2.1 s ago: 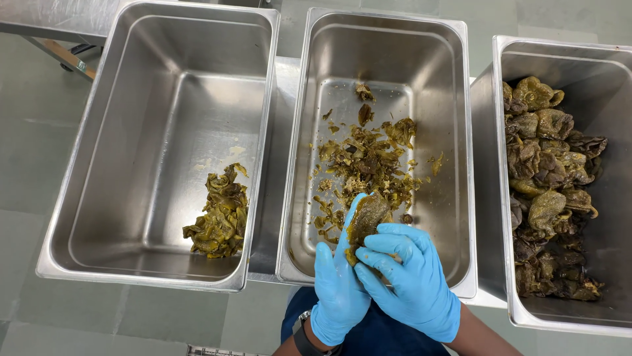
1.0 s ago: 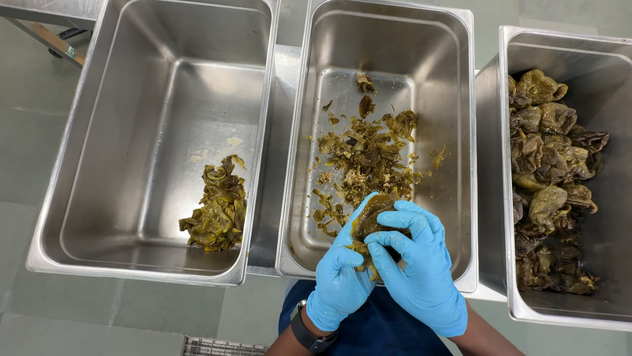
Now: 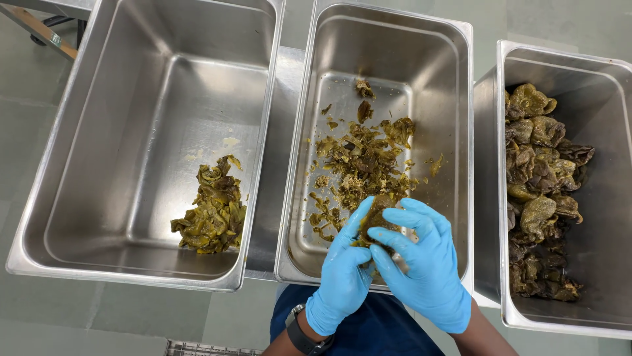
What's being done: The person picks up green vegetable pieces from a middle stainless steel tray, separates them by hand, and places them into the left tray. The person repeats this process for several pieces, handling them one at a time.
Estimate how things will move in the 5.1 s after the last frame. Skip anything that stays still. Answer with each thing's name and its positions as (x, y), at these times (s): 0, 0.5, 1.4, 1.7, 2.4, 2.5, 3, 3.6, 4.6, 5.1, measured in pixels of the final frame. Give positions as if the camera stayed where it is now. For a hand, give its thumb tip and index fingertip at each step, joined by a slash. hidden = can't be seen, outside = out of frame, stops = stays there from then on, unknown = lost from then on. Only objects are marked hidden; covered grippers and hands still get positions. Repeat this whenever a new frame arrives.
roasted green pepper: (376, 223) (375, 232) (373, 229) (366, 208) (398, 223) (410, 220) (374, 235) (374, 226) stops
left hand: (362, 252)/(371, 202) (362, 244)/(373, 202) (343, 222)/(370, 204) (303, 218)/(356, 196) (338, 216)/(373, 194) (335, 213)/(370, 194) (318, 207)/(383, 193) (317, 225)/(383, 216) (317, 231)/(369, 226) (372, 261)/(371, 225)
right hand: (377, 248)/(376, 229) (380, 231)/(381, 223) (372, 234)/(374, 224) (360, 246)/(364, 233) (422, 218)/(412, 198) (423, 224)/(415, 201) (400, 233)/(400, 209) (368, 259)/(367, 246) (371, 254)/(375, 250) (375, 261)/(374, 240)

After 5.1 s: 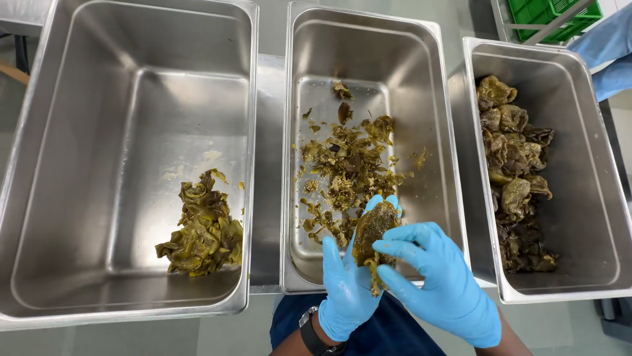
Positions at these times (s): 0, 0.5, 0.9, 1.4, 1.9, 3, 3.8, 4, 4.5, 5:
roasted green pepper: (375, 235) (375, 237) (376, 233) (373, 234) (374, 234) (376, 244) (361, 247) (359, 249) (362, 251) (366, 248)
left hand: (378, 267)/(371, 230) (386, 261)/(380, 230) (358, 257)/(380, 233) (322, 240)/(375, 217) (352, 248)/(376, 225) (336, 243)/(380, 218) (284, 260)/(357, 229) (290, 264)/(355, 229) (299, 264)/(360, 236) (294, 251)/(364, 228)
right hand: (383, 268)/(380, 247) (399, 282)/(397, 264) (375, 275)/(376, 263) (391, 264)/(386, 256) (375, 267)/(379, 250) (405, 258)/(393, 252) (401, 241)/(402, 220) (384, 242)/(388, 227) (382, 241)/(391, 227) (406, 254)/(406, 241)

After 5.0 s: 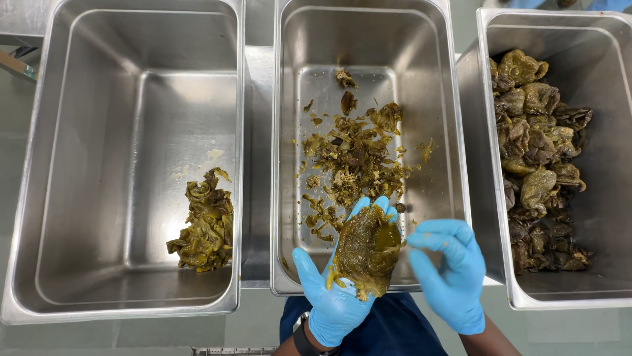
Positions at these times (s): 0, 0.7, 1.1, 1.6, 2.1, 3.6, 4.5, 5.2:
roasted green pepper: (366, 249) (360, 244) (362, 244) (362, 239) (365, 233) (351, 238) (347, 229) (352, 235)
left hand: (294, 251)/(366, 228) (285, 250)/(361, 227) (281, 245)/(363, 220) (279, 242)/(361, 214) (276, 241)/(356, 186) (262, 261)/(347, 204) (287, 264)/(344, 225) (300, 276)/(345, 226)
right hand: (411, 257)/(409, 244) (385, 296)/(388, 280) (407, 281)/(425, 249) (388, 312)/(395, 302) (393, 282)/(400, 269) (401, 239)/(393, 216) (381, 249)/(378, 235) (370, 249)/(371, 243)

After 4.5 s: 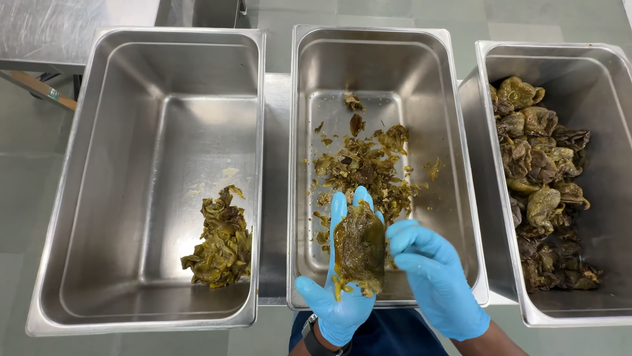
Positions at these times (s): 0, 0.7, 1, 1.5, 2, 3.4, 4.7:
roasted green pepper: (359, 247) (365, 253) (370, 254) (380, 261) (376, 261) (376, 256) (383, 251)
left hand: (300, 282)/(356, 243) (314, 294)/(357, 244) (312, 290)/(362, 247) (331, 287)/(372, 249) (370, 285)/(367, 257) (332, 253)/(379, 233) (351, 244)/(379, 221)
right hand: (396, 266)/(392, 253) (384, 267)/(385, 260) (402, 268)/(400, 256) (401, 233)/(399, 214) (422, 215)/(403, 195) (405, 213)/(392, 204) (392, 233)/(390, 223)

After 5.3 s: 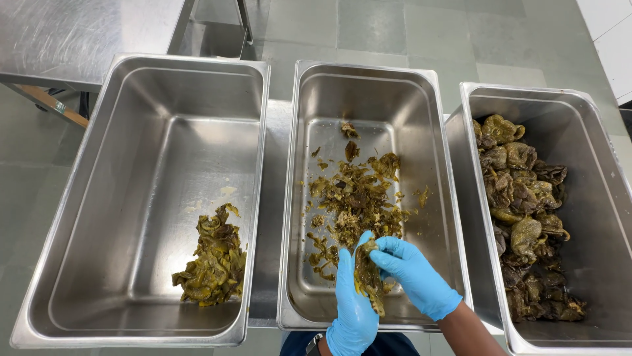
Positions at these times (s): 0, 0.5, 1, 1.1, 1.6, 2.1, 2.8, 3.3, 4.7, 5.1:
roasted green pepper: (368, 272) (371, 271) (368, 272) (369, 274) (363, 264) (359, 264) (347, 260) (343, 256) (335, 258) (335, 255)
left hand: (341, 256)/(368, 238) (341, 258)/(369, 242) (332, 258)/(369, 245) (329, 259)/(368, 245) (316, 260)/(365, 244) (299, 262)/(354, 229) (278, 262)/(332, 215) (273, 262)/(329, 215) (282, 265)/(318, 220) (296, 264)/(335, 234)
right hand: (376, 254)/(371, 251) (393, 246)/(382, 239) (406, 239)/(384, 227) (392, 252)/(379, 232) (382, 302)/(376, 284) (385, 343)/(381, 330) outside outside (395, 258)/(386, 236) (369, 312)/(361, 284)

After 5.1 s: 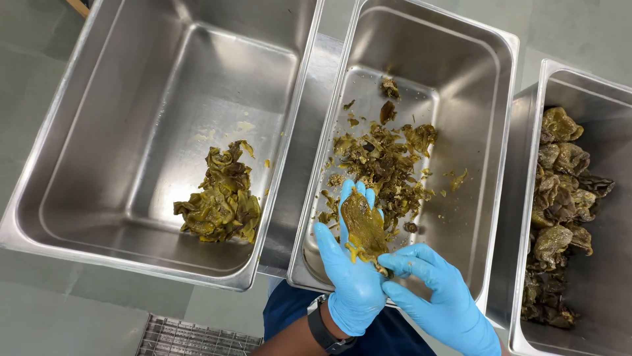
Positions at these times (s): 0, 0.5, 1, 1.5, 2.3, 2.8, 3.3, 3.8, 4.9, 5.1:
roasted green pepper: (363, 227) (362, 224) (356, 219) (363, 220) (355, 232) (379, 245) (392, 263) (390, 261) stops
left hand: (321, 227)/(369, 205) (322, 224)/(356, 192) (330, 222)/(347, 190) (296, 223)/(358, 190) (307, 215)/(351, 196) (322, 270)/(377, 233) (339, 247)/(400, 231) (347, 255)/(397, 230) (362, 273)/(394, 243) (364, 273)/(391, 234)
right hand: (387, 292)/(384, 262) (383, 284)/(380, 270) (419, 275)/(401, 263) (419, 259)/(418, 240) (434, 244)/(435, 229) (394, 271)/(387, 244) (405, 273)/(386, 255) (400, 266)/(399, 250) (389, 280)/(393, 260) (393, 269)/(396, 257)

